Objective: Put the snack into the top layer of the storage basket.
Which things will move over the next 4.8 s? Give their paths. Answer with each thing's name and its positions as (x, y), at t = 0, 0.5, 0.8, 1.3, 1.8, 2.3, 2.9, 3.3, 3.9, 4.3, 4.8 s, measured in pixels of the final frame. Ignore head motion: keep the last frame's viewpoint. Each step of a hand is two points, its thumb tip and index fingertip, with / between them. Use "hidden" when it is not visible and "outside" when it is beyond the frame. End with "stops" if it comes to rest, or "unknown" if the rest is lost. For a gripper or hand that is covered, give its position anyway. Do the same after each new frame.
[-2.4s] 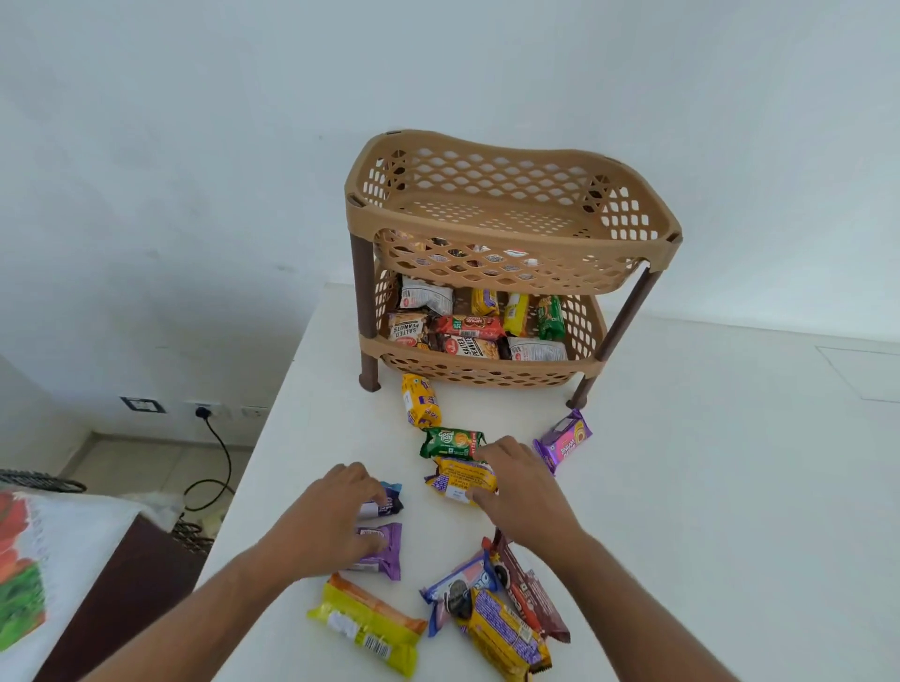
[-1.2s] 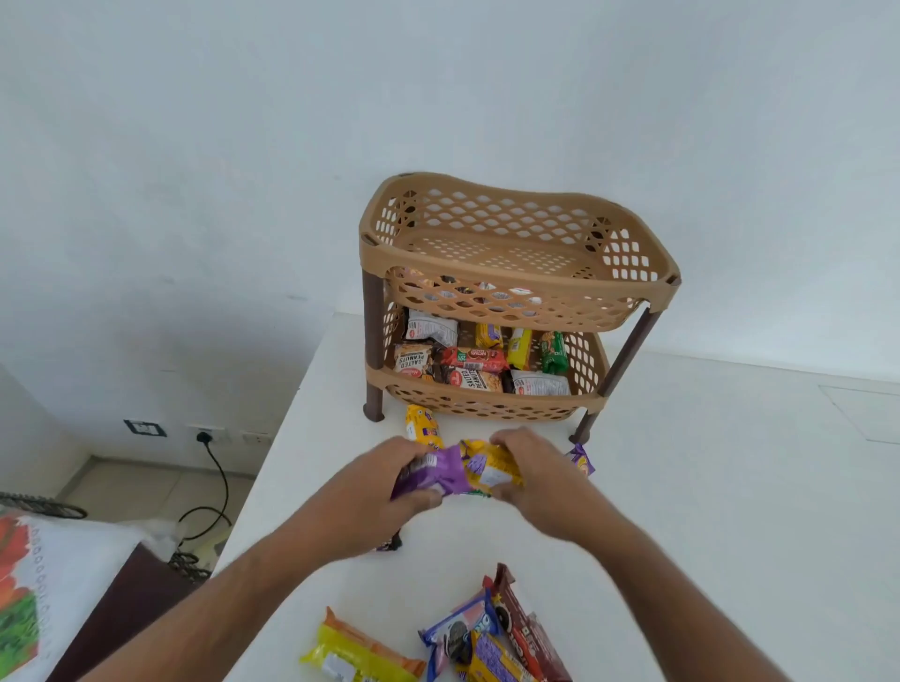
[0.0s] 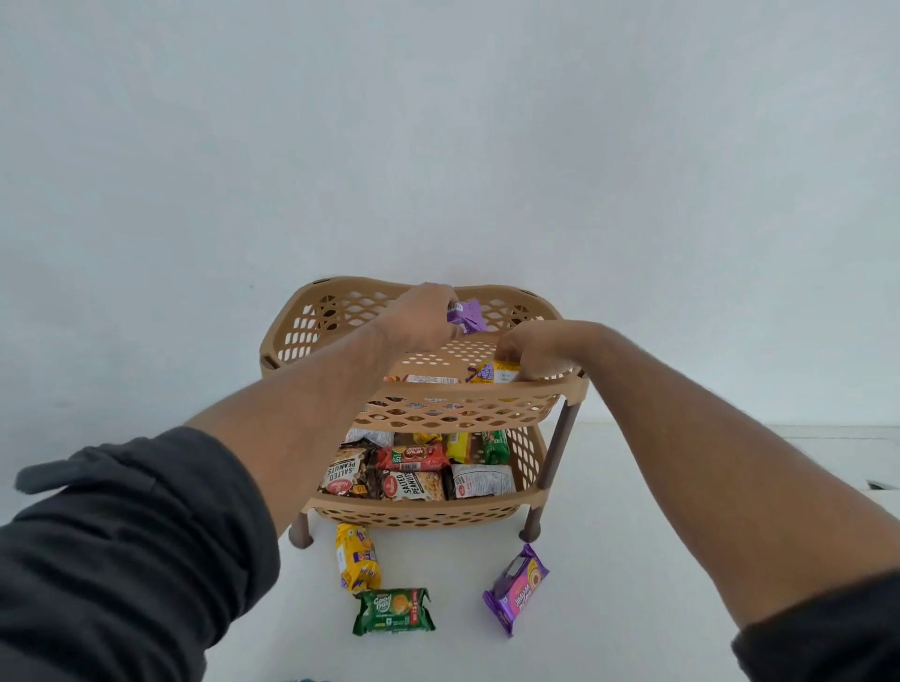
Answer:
purple snack packet: (461, 316) (458, 344) (454, 364) (433, 364) stops
green biscuit packet: (392, 610) (392, 610) (392, 610) (392, 610) (392, 610) (392, 610) (412, 615) (424, 616) (410, 317) (382, 314) (371, 354)
pink and purple biscuit packet: (516, 588) (516, 588) (516, 588) (516, 588) (516, 588) (516, 588) (501, 602) (504, 600) (537, 347) (499, 308) (500, 355)
left hand: (460, 329)/(451, 316) (448, 348)/(446, 339) (445, 364)/(451, 350) (462, 345)/(463, 330) (459, 398)/(461, 393) (430, 605)/(421, 575) (402, 630)/(406, 587) (432, 626)/(440, 567) (419, 339)/(416, 292) (372, 333)/(372, 310) (348, 358)/(363, 342)
right hand: (518, 379)/(502, 370) (525, 378)/(496, 381) (522, 382)/(492, 376) (506, 361)/(485, 352) (523, 407)/(505, 404) (536, 578)/(504, 554) (531, 610)/(497, 570) (511, 610)/(497, 581) (539, 361)/(528, 330) (505, 325)/(502, 304) (512, 366)/(505, 355)

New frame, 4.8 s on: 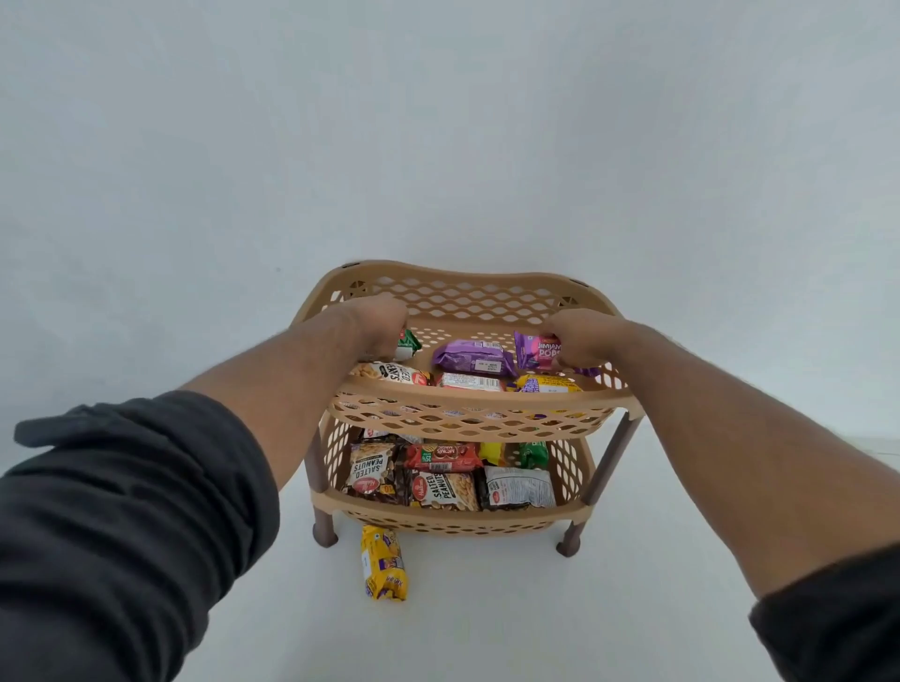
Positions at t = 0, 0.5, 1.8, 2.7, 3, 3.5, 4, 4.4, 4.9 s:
green biscuit packet: (404, 345) (387, 357) (383, 348) stops
yellow and purple biscuit packet: outside outside outside outside outside (487, 616) (482, 244) (474, 291) (482, 324)
red and brown biscuit packet: outside outside outside outside outside (607, 678) (619, 278) (528, 274) (510, 323)
left hand: (379, 348)/(395, 331) (387, 349)/(393, 330) outside/(429, 679) outside outside (495, 655)/(504, 547) (494, 274)/(486, 227) (471, 303)/(458, 282) (470, 328)/(470, 308)
right hand: (559, 364)/(551, 351) (559, 354)/(544, 340) outside outside outside (597, 649)/(591, 609) (598, 288)/(590, 258) (548, 288)/(540, 269) (542, 324)/(528, 323)

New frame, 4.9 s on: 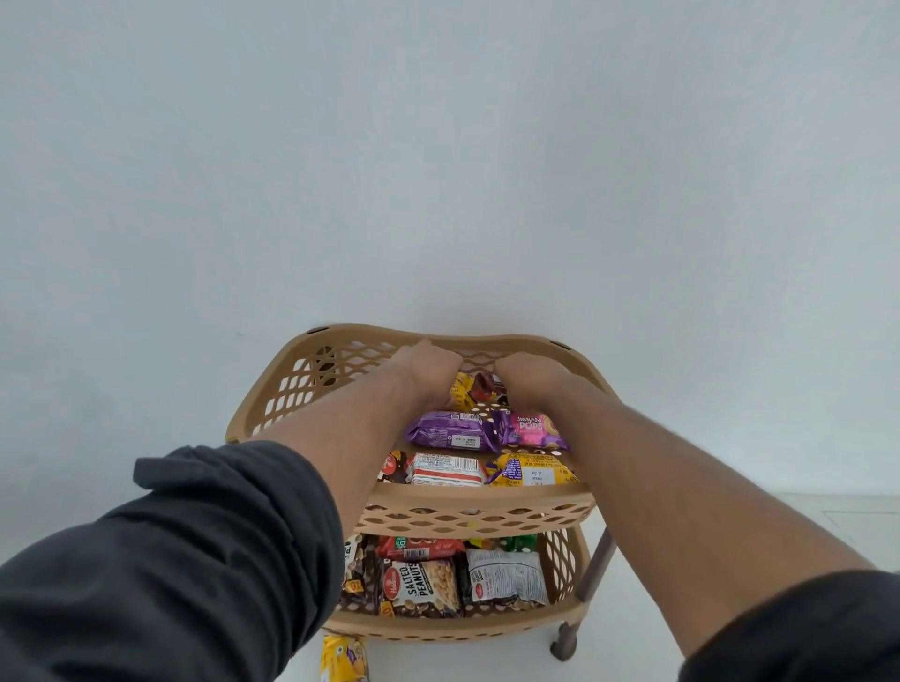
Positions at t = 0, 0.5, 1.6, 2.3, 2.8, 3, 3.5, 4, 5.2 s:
yellow and purple biscuit packet: (461, 391) (460, 392) (436, 392) stops
red and brown biscuit packet: (491, 391) (490, 394) (514, 403) stops
yellow and purple biscuit packet: (343, 659) (343, 659) (343, 659) (343, 659) outside outside (396, 576) hidden hidden
left hand: (448, 396)/(448, 374) (447, 404)/(444, 387) (380, 588)/(387, 567) outside outside/(338, 660) outside (392, 651)/(391, 547) unknown
right hand: (525, 390)/(511, 389) (518, 396)/(500, 390) (476, 559)/(446, 532) outside outside outside outside unknown

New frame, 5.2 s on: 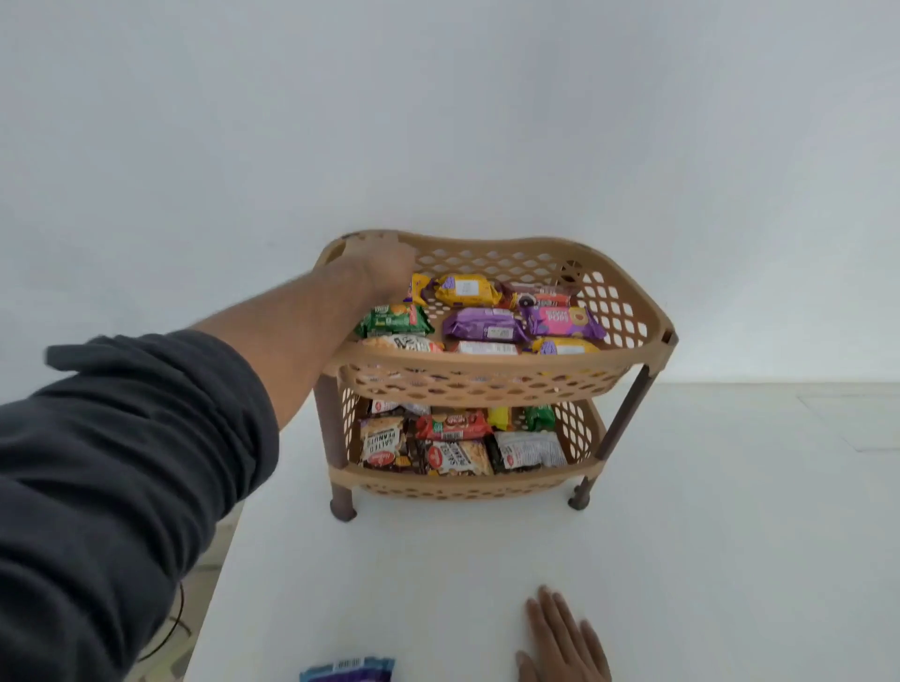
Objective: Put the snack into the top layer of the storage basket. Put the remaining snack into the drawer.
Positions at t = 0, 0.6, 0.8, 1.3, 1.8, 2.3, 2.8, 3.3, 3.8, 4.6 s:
purple and blue snack packet: (347, 672) (347, 672) (347, 672) (347, 672) (347, 672) (347, 672) (347, 672) (347, 672) (377, 675) outside

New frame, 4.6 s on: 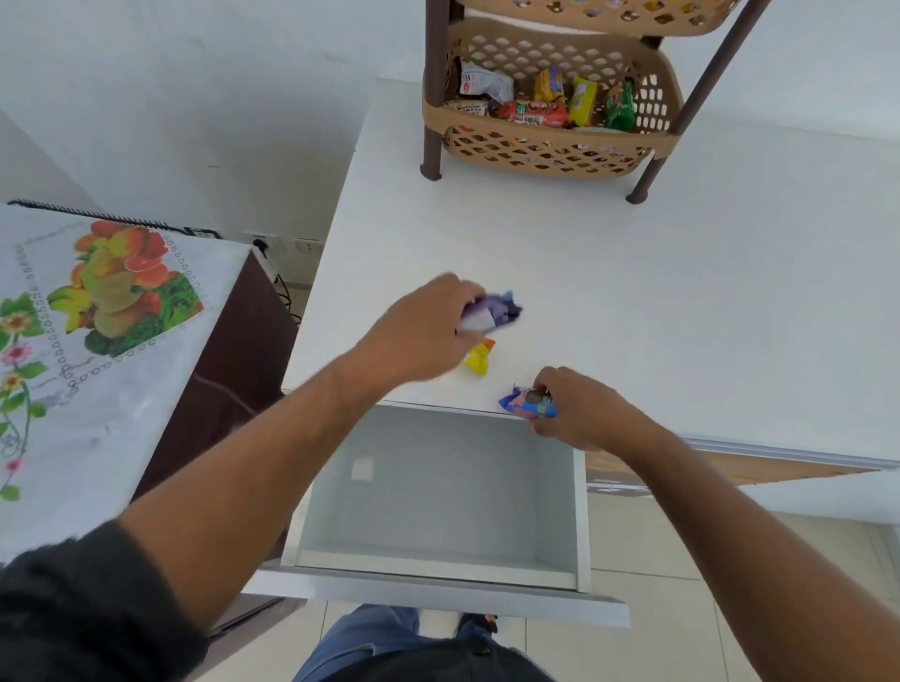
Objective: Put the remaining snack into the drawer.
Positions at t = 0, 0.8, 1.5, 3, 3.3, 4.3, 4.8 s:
purple and blue snack packet: (485, 312) (415, 509) (419, 520) (401, 505) stops
blue and pink Oreo packet: (532, 404) (464, 517) (454, 519) (465, 515) stops
yellow and orange snack packet: (475, 356) (475, 356) (475, 356) (460, 346) (481, 413) (453, 457) (449, 459)
left hand: (480, 341)/(481, 321) (393, 516)/(405, 493) (391, 522)/(414, 486) (442, 358)/(450, 327) (474, 426)/(476, 390) (439, 466)/(442, 447) (434, 469)/(438, 446)
right hand: (530, 430)/(537, 402) (478, 526)/(474, 504) (477, 526)/(466, 501) (563, 328)/(590, 306) stops

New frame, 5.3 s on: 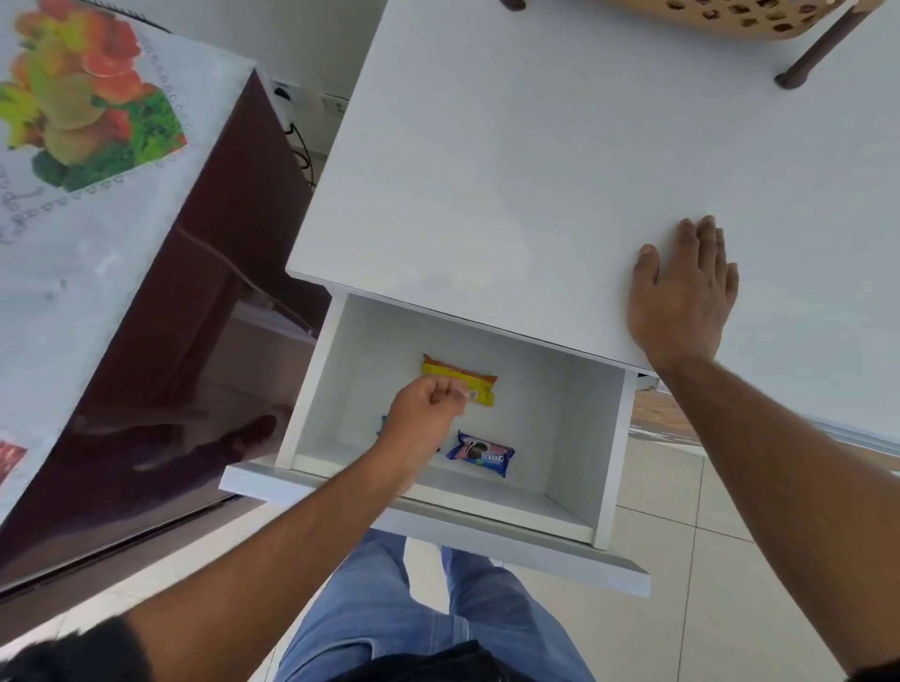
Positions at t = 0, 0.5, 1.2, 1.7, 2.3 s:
white drawer: (429, 527) (429, 527) (460, 461) (486, 357) (498, 353)
left hand: (462, 395)/(467, 393) (390, 513)/(418, 543) (400, 430)/(440, 446) (441, 317)/(453, 356) (479, 267)/(490, 292)

